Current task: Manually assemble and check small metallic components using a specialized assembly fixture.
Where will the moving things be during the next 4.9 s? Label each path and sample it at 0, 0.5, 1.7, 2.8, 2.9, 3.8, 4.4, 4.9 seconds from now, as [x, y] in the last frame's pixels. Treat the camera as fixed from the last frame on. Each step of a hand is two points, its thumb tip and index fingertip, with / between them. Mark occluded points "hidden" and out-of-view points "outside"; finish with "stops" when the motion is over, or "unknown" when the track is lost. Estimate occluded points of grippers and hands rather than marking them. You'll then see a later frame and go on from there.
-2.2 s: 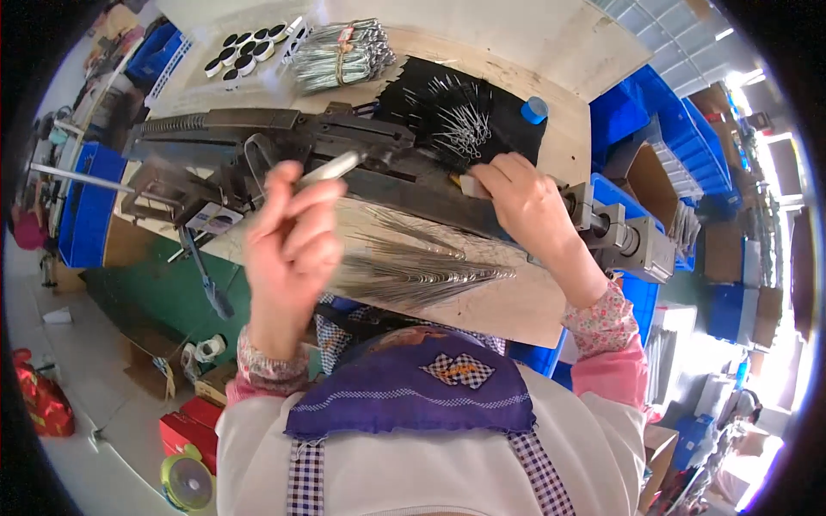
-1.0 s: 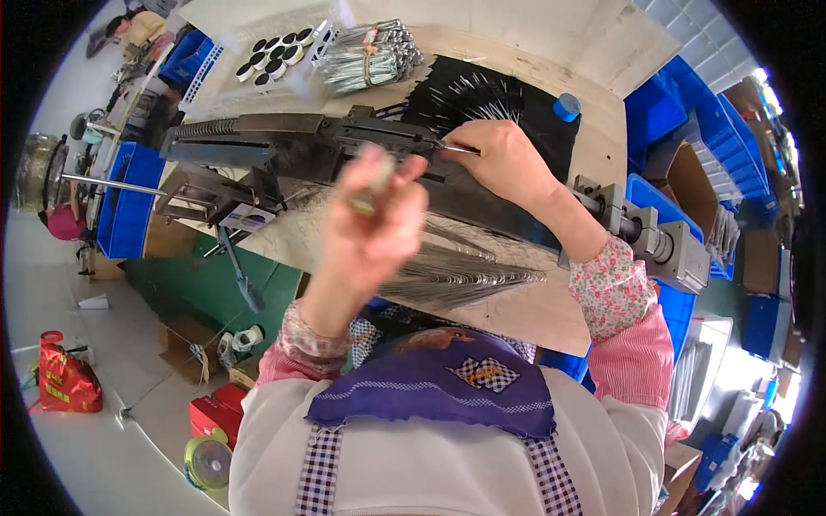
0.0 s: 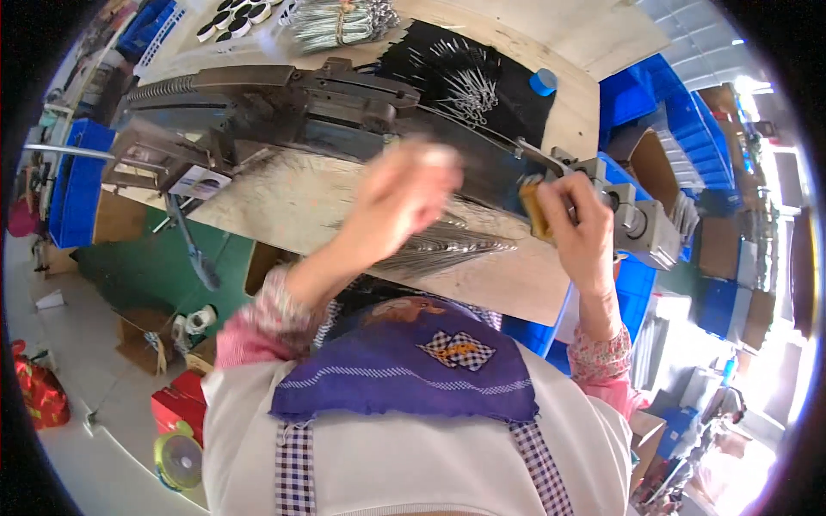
small yellow rectangular holder: [533, 209] [488, 101] [447, 112] [448, 114] [449, 111] [451, 112] [450, 119] [467, 165]
flat gray rectangular plate: hidden hidden [473, 110] [460, 94] [494, 87] [499, 85] hidden hidden
left hand: [422, 156]/[434, 175] [454, 117]/[463, 137] [389, 107]/[458, 114] [383, 97]/[458, 105] [383, 98]/[457, 105] [394, 98]/[458, 108] [417, 93]/[444, 111] [344, 233]/[346, 179]
right hand: [533, 194]/[545, 199] [508, 98]/[496, 84] [489, 110]/[482, 104] [482, 100]/[476, 89] [502, 90]/[497, 79] [508, 91]/[501, 80] [484, 146]/[483, 130] [456, 217]/[460, 208]

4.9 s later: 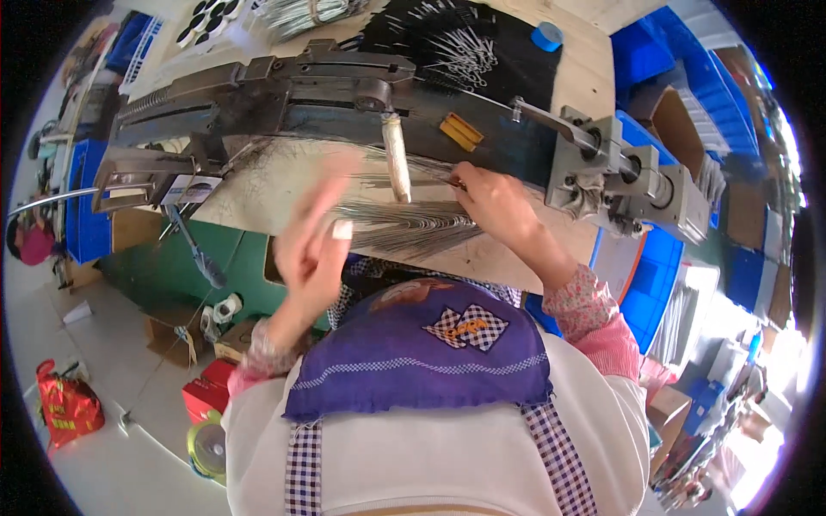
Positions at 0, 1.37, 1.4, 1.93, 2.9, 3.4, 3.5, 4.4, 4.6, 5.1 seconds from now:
silver lever handle: [396, 159] [340, 110] [315, 106] [285, 132] [364, 147] [371, 152] stops
small yellow rectangular holder: [461, 132] [461, 132] [461, 132] [461, 132] [461, 132] [472, 133] [481, 169] [444, 78] [458, 85] [422, 75]
flat gray rectangular plate: hidden [478, 109] [475, 112] [455, 98] [416, 77] [436, 70] [440, 69] [473, 58] [486, 42] [451, 69]
left hand: [326, 226]/[320, 170] [300, 109]/[319, 125] [266, 122]/[286, 128] [495, 124]/[485, 139] [409, 151]/[394, 139] [243, 157]/[261, 159] [247, 163]/[267, 168] [438, 83]/[457, 107] [431, 82]/[456, 110] [364, 68]/[443, 68]
right hand: [459, 188]/[464, 178] [508, 107]/[489, 85] [504, 112]/[489, 93] [498, 95]/[501, 81] [406, 79]/[407, 67] [478, 122]/[494, 123] [486, 153]/[505, 153] [462, 75]/[451, 69] [465, 71]/[453, 65] [484, 94]/[461, 58]

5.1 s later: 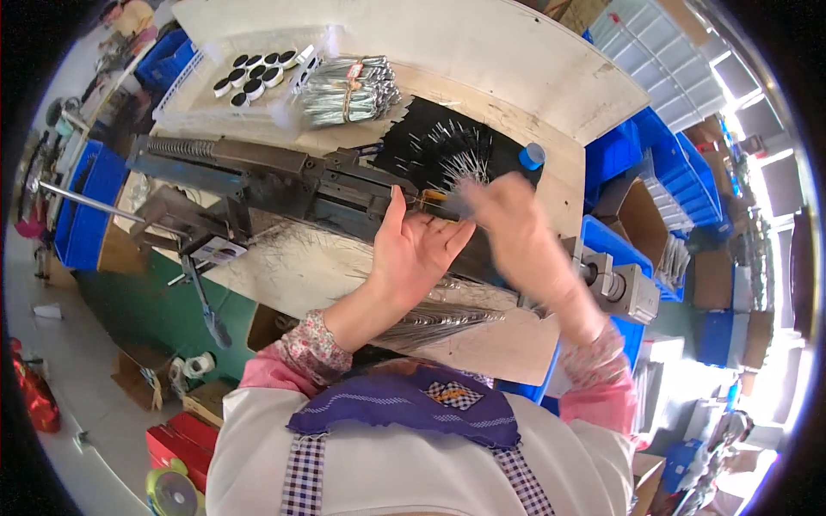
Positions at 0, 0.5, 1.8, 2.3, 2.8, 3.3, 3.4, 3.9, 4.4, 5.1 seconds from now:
small yellow rectangular holder: [438, 200] [438, 210] [440, 204] [441, 201] [438, 203] [444, 239] stops
flat gray rectangular plate: [461, 200] [444, 196] [453, 196] [480, 183] [472, 249] [466, 293] [465, 300] [581, 310] hidden hidden
left hand: [394, 186]/[453, 195] [387, 196]/[448, 199] [387, 194]/[448, 197] [380, 192]/[440, 202] [398, 183]/[441, 202] [410, 304]/[427, 263] [322, 322]/[307, 274] [250, 304]/[209, 279] [395, 287]/[400, 299] [448, 300]/[443, 305]
right hand: [483, 222]/[470, 192] [467, 204]/[459, 195] [470, 203]/[464, 192] [489, 194]/[488, 182] [467, 227]/[470, 219] [446, 305]/[453, 289] [457, 306]/[465, 291] [549, 298]/[553, 291] [525, 236]/[516, 221] [478, 185]/[476, 179]

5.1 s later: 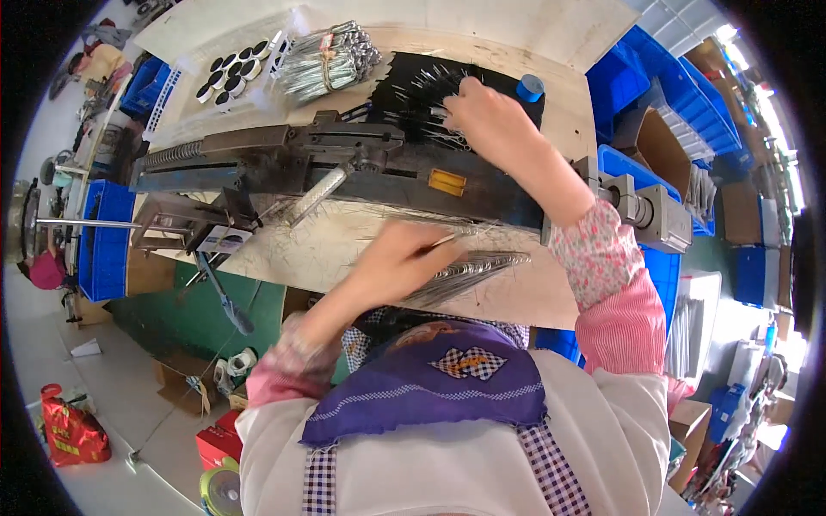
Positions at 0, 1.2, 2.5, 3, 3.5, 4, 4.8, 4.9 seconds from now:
silver lever handle: [319, 193] [389, 207] stops
small yellow rectangular holder: [447, 182] [447, 182] [447, 182] [447, 182] hidden hidden [427, 182] [430, 177]
flat gray rectangular plate: hidden [418, 152] [417, 112] outside [454, 204] [460, 216] hidden hidden
left hand: [453, 246]/[450, 254] [416, 210]/[406, 198] [415, 213]/[405, 196] [414, 214]/[403, 199] [415, 219]/[405, 199] [389, 215]/[388, 228] [250, 232]/[266, 229] [247, 230]/[267, 228]
right hand: [465, 122]/[461, 118] [416, 154]/[408, 150] [382, 103]/outside unknown

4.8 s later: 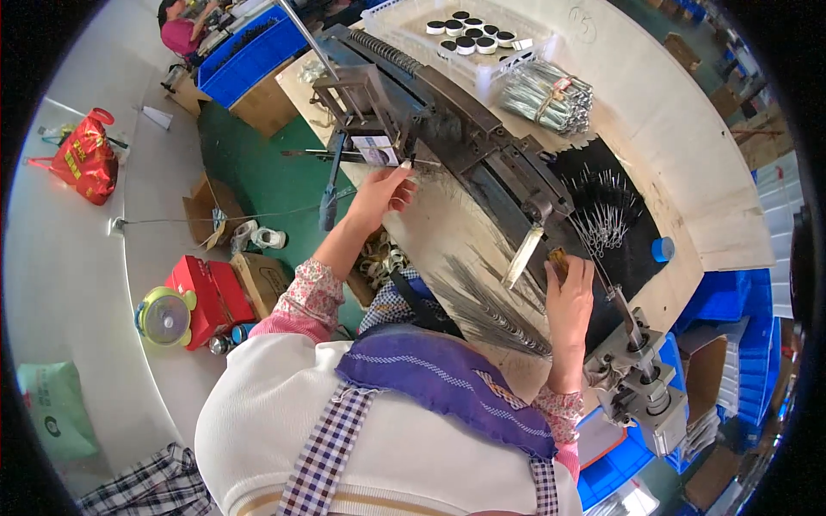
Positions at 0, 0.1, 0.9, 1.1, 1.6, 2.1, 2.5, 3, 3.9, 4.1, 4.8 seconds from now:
small yellow rectangular holder: [558, 262] [561, 260] [561, 271] hidden hidden hidden [592, 334] [586, 251] [591, 249] [581, 259] [574, 243]
flat gray rectangular plate: hidden hidden hidden hidden hidden hidden hidden hidden [580, 258] [590, 243] [586, 240]
left hand: [401, 165]/[412, 175] [400, 162]/[414, 174] [434, 182]/[441, 194] [557, 246]/[552, 264] [582, 270]/[577, 288] [598, 273]/[592, 291] [589, 253]/[586, 278] [582, 249]/[582, 266] [560, 219]/[608, 263] [555, 210]/[600, 257] [549, 205]/[591, 245]
right hand: [552, 268]/[569, 258] [555, 267]/[571, 258] [567, 274]/[577, 271] [570, 278]/[579, 274] [558, 279]/[566, 274] [560, 292]/[571, 288] [601, 337]/[607, 330] [599, 253]/[595, 245] [605, 280]/[607, 255] [603, 259]/[603, 249] [599, 259]/[598, 249]

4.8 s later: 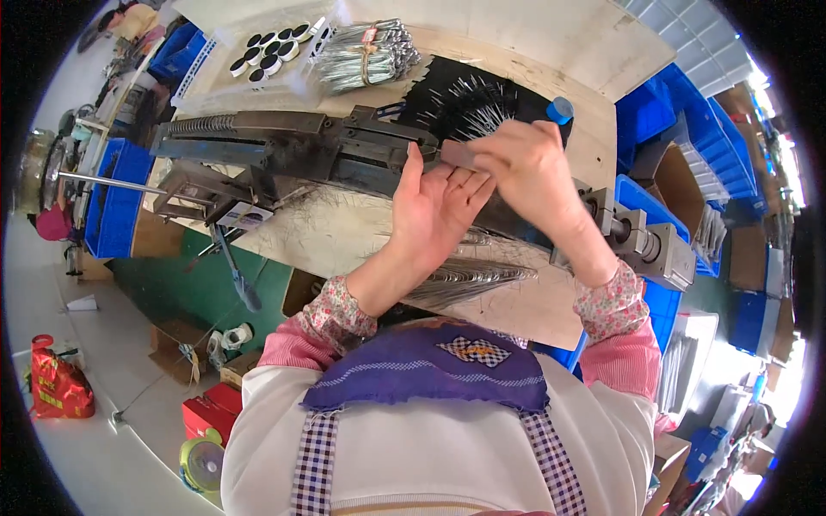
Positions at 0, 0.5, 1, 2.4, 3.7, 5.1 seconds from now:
small yellow rectangular holder: [454, 165] [460, 164] [461, 164] [463, 160] [466, 154] [495, 202]
flat gray rectangular plate: [462, 155] [464, 152] [471, 144] [473, 140] hidden [533, 246]
left hand: [406, 150]/[470, 156] [404, 148]/[468, 152] [404, 159]/[464, 155] [410, 149]/[463, 153] [425, 148]/[464, 158] [303, 252]/[261, 231]
right hand: [486, 162]/[479, 154] [484, 153]/[481, 146] [492, 154]/[486, 145] [492, 146]/[490, 137] [496, 181]/[484, 140] [513, 245]/[519, 246]

